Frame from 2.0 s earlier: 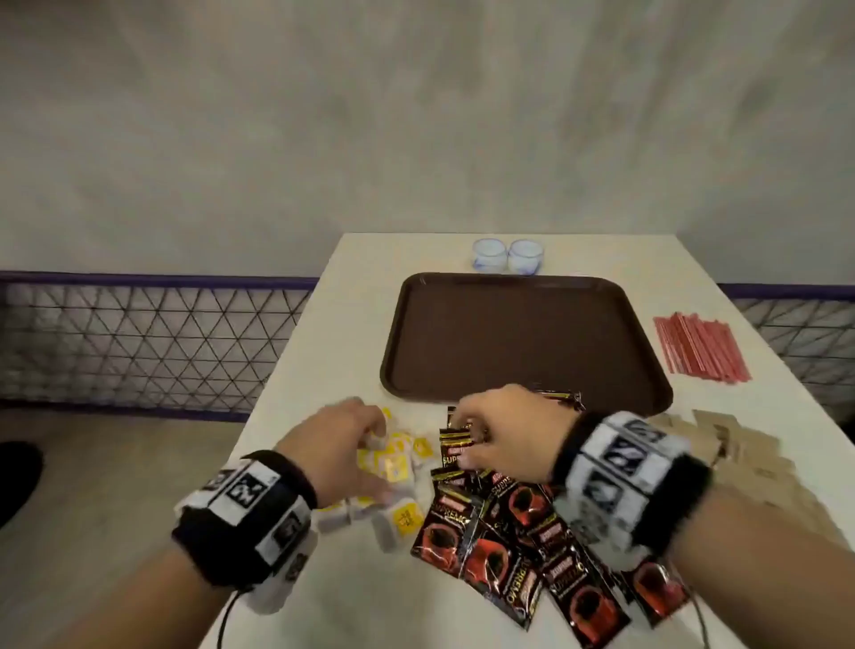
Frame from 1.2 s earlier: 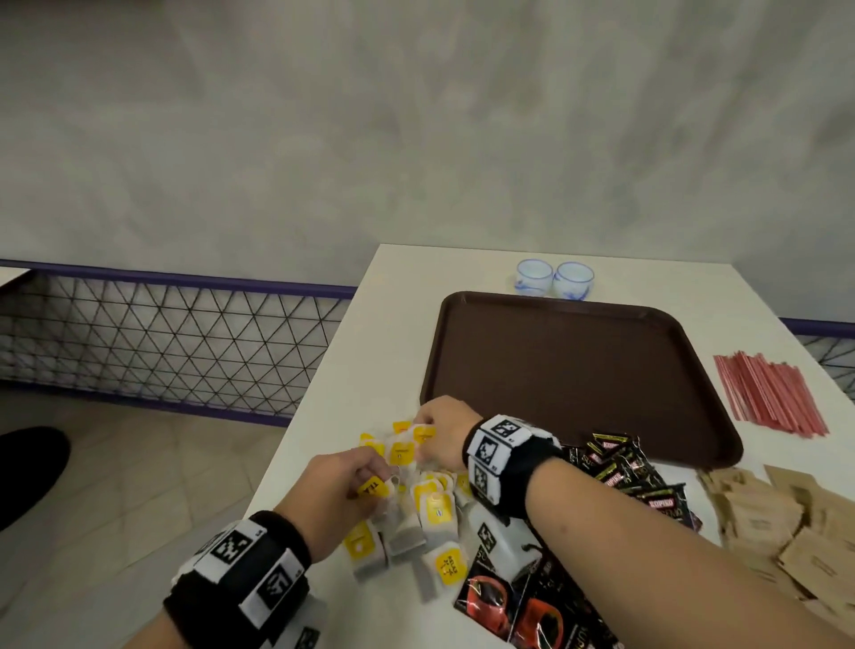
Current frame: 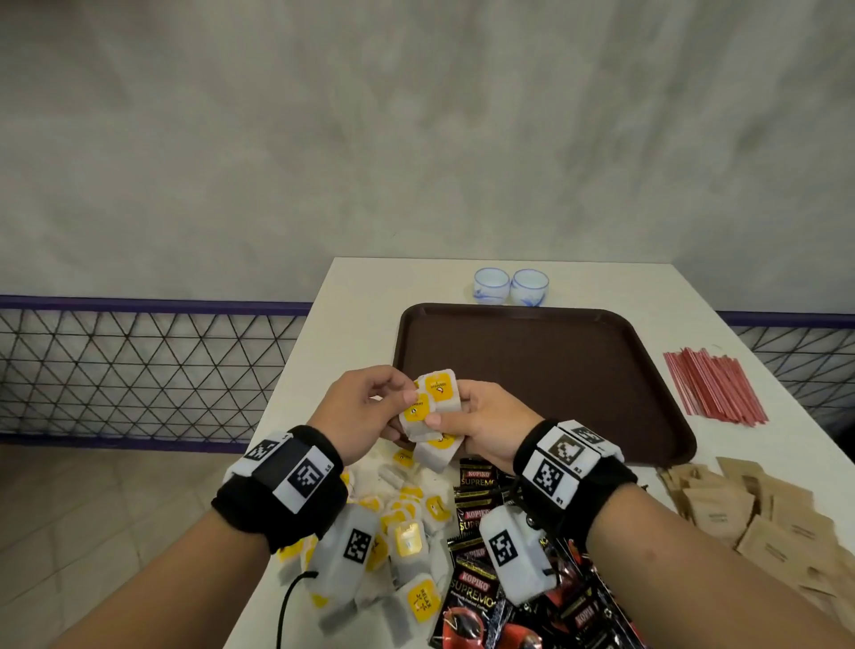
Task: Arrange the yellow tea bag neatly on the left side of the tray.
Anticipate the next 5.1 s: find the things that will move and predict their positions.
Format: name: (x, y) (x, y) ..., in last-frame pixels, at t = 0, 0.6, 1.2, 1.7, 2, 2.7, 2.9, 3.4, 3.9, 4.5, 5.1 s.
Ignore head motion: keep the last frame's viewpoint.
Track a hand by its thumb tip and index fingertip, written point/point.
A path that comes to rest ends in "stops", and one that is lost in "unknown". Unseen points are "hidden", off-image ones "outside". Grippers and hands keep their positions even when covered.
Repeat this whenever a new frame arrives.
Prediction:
yellow-tagged tea bag: (417, 412) (437, 344) (431, 292) (446, 308) (443, 302) (425, 311) (421, 309) (423, 295) (423, 295) (423, 295) hidden
yellow-tagged tea bag: (437, 450) (441, 403) (442, 354) (443, 341) (444, 343) (483, 344) (485, 343) (476, 335) (459, 324) (429, 318) (420, 311)
left hand: (414, 391)/(417, 397) (436, 338)/(435, 346) (424, 282)/(422, 286) (437, 304)/(438, 303) (435, 299)/(435, 300) (423, 300)/(429, 300) (414, 300)/(422, 298) (436, 269)/(435, 268) (461, 339)/(464, 321) (429, 321)/(433, 315) (416, 302)/(416, 285)
right hand: (425, 422)/(416, 401) (422, 374)/(425, 367) (433, 335)/(436, 325) (442, 320)/(425, 308) (440, 316)/(430, 307) (484, 323)/(476, 322) (485, 323)/(478, 321) (479, 313)/(473, 312) (472, 316)/(468, 310) (483, 329)/(480, 321) (484, 330)/(478, 322)

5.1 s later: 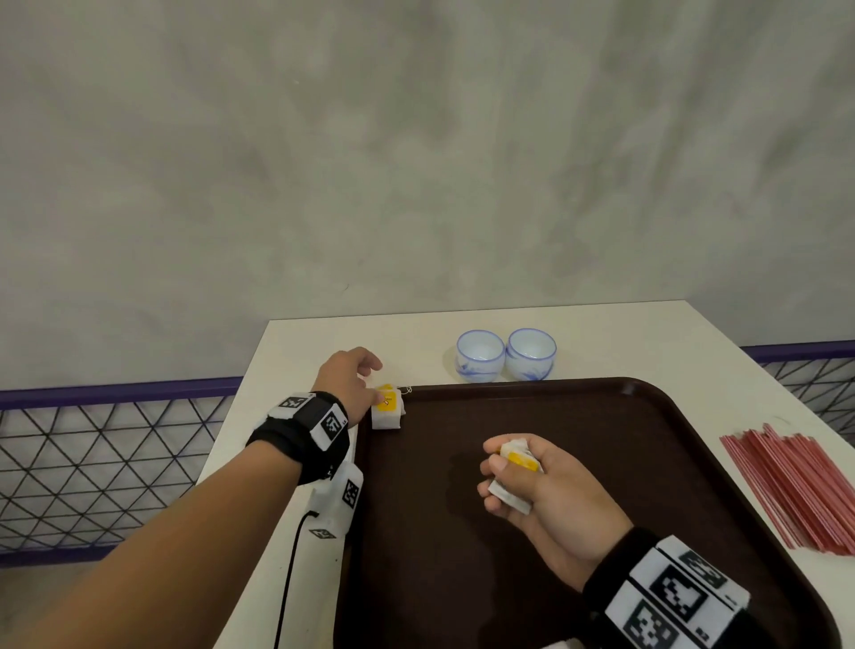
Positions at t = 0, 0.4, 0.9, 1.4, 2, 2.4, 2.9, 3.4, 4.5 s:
yellow-tagged tea bag: hidden (456, 455) (446, 467) (458, 441) (389, 432) (385, 421) (388, 416) (388, 416) hidden
yellow-tagged tea bag: (516, 474) (478, 483) (486, 480) (496, 458) (512, 469) (517, 479) (467, 472) (387, 442) (387, 428)
left hand: (380, 393)/(378, 367) (499, 468)/(499, 450) (453, 482)/(470, 451) (425, 461)/(461, 431) (385, 434)/(382, 429) (376, 413)/(376, 394) (495, 471)/(478, 452) (379, 444)/(386, 433) (378, 402)/(362, 375)
right hand: (487, 459)/(476, 445) (445, 482)/(427, 443) (466, 465)/(443, 457) (482, 437)/(457, 436) (496, 454)/(482, 451) (500, 466)/(484, 461) (448, 478)/(456, 450) (461, 495)/(471, 452) (492, 499)/(488, 477)

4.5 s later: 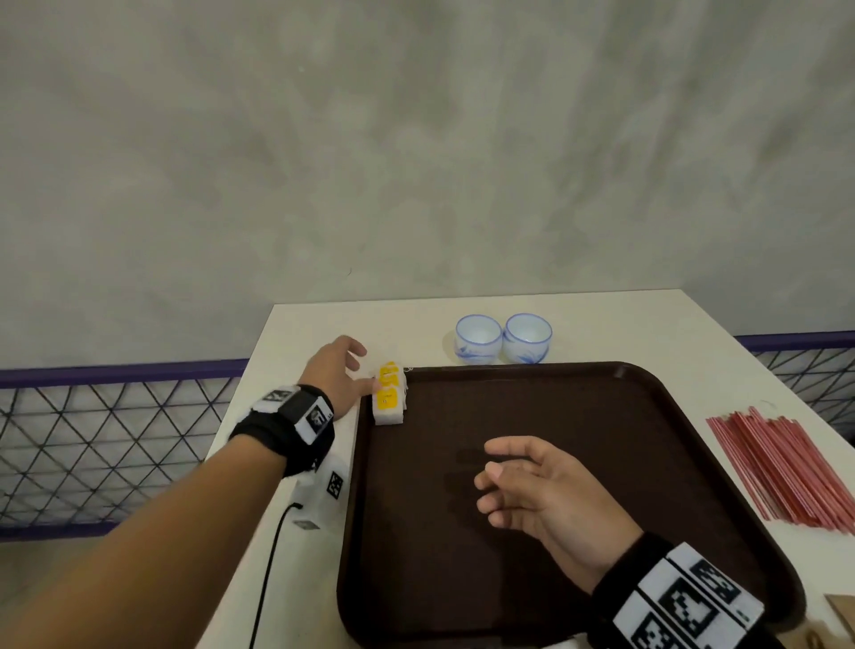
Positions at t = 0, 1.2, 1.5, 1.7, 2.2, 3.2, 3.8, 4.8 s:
yellow-tagged tea bag: hidden hidden hidden hidden outside (457, 579) (388, 430) (387, 414)
yellow-tagged tea bag: hidden hidden hidden hidden hidden hidden (514, 494) (442, 485)
left hand: (379, 382)/(364, 357) outside outside outside outside (444, 544)/(444, 522) (385, 422)/(386, 414) (447, 488)/(430, 479)
right hand: (485, 469)/(482, 449) outside outside outside outside (478, 520)/(449, 528) (511, 476)/(490, 486) (471, 504)/(459, 500)

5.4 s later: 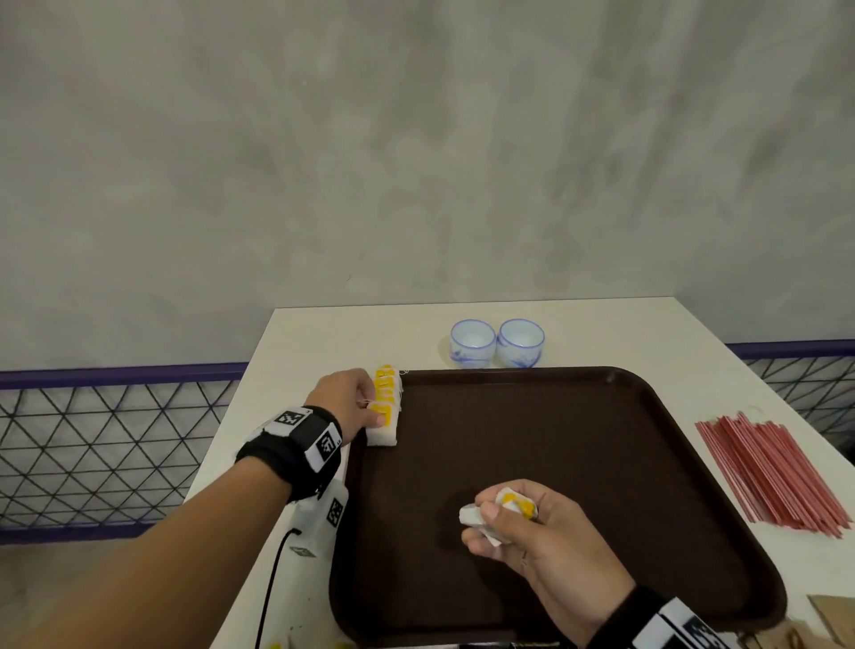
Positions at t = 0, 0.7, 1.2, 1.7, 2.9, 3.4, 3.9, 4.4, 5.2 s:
yellow-tagged tea bag: (476, 517) (450, 518) (454, 508) (439, 516) (376, 446) (376, 446) hidden hidden hidden
yellow-tagged tea bag: (514, 508) (487, 505) (498, 492) (482, 486) (459, 498) (371, 465) (373, 451) stops
left hand: (382, 419)/(368, 397) (464, 537)/(464, 509) (464, 534)/(439, 522) (448, 521)/(432, 511) (432, 425)/(414, 407) (370, 462)/(366, 454) (342, 461)/(321, 438) outside outside
right hand: (477, 509)/(471, 507) (482, 492)/(446, 487) (496, 481)/(469, 472) (485, 471)/(460, 461) (452, 498)/(455, 469) (456, 524)/(465, 492) (459, 595)/(458, 561) outside outside

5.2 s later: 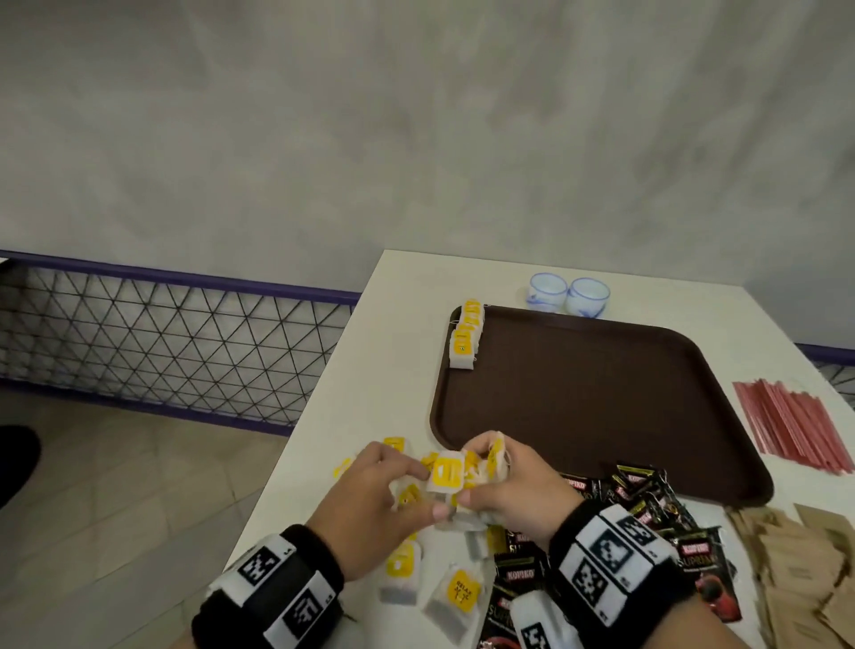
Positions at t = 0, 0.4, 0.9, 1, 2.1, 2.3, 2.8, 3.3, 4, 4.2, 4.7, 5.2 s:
yellow-tagged tea bag: (446, 472) (493, 416) (482, 372) (482, 378) (497, 314) (497, 314) (497, 314) hidden hidden hidden hidden hidden
yellow-tagged tea bag: (496, 459) (544, 428) (578, 413) (579, 413) (594, 406) (599, 395) (584, 411) (491, 356) (466, 363) stops
bunch of yellow-tagged tea bags: (470, 488) (504, 457) (531, 431) (532, 430) (546, 416) (549, 401) (541, 449) (526, 450) (546, 439) (561, 402) (570, 429) (555, 439)
left hand: (450, 513)/(438, 478) (497, 432)/(501, 418) (490, 383)/(478, 385) (485, 381)/(476, 382) (478, 324)/(464, 319) (546, 370)/(534, 362) (584, 403)/(627, 376) (488, 346)/(498, 344) (471, 344)/(470, 322) (556, 396)/(551, 376) (556, 441)/(566, 412) (556, 419)/(547, 427)
right hand: (457, 503)/(460, 464) (491, 458)/(485, 427) (523, 432)/(514, 402) (523, 431)/(517, 403) (545, 420)/(532, 394) (547, 402)/(537, 377) (527, 435)/(519, 406) (512, 455)/(499, 434) (535, 446)/(522, 424) (548, 410)/(534, 387) (546, 408)/(535, 399) (518, 437)/(525, 423)

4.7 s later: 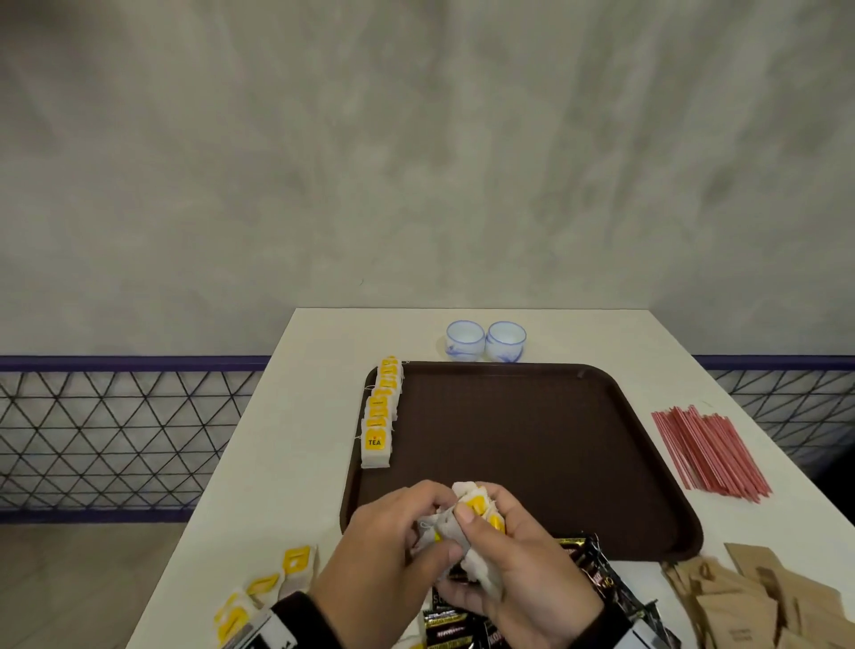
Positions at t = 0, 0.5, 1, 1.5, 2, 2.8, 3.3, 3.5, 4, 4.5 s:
yellow-tagged tea bag: (438, 530) (447, 518) (432, 482) (376, 463) (373, 464) (372, 460) (372, 460) (372, 460) hidden hidden
yellow-tagged tea bag: hidden hidden hidden (443, 519) (453, 523) (438, 527) (423, 514) (387, 498) (372, 472) (372, 470)
bunch of yellow-tagged tea bags: (477, 533) (464, 545) (453, 516) (471, 525) (480, 529) (476, 540) (475, 543) (478, 543) (491, 542) (492, 549)
left hand: (464, 550)/(471, 512) (465, 516)/(455, 528) (425, 460)/(432, 479) (375, 440)/(372, 447) (370, 436)/(367, 444) (451, 558)/(447, 530) (416, 504)/(418, 507) (376, 495)/(388, 460) (368, 459)/(368, 456) (370, 457)/(366, 437)
right hand: (451, 506)/(441, 493) (419, 553)/(434, 522) (409, 543)/(414, 504) (432, 547)/(434, 507) (445, 552)/(445, 509) (446, 530)/(434, 503) (436, 557)/(436, 515) (435, 559)/(440, 516) (460, 575)/(453, 518) (452, 579)/(454, 525)

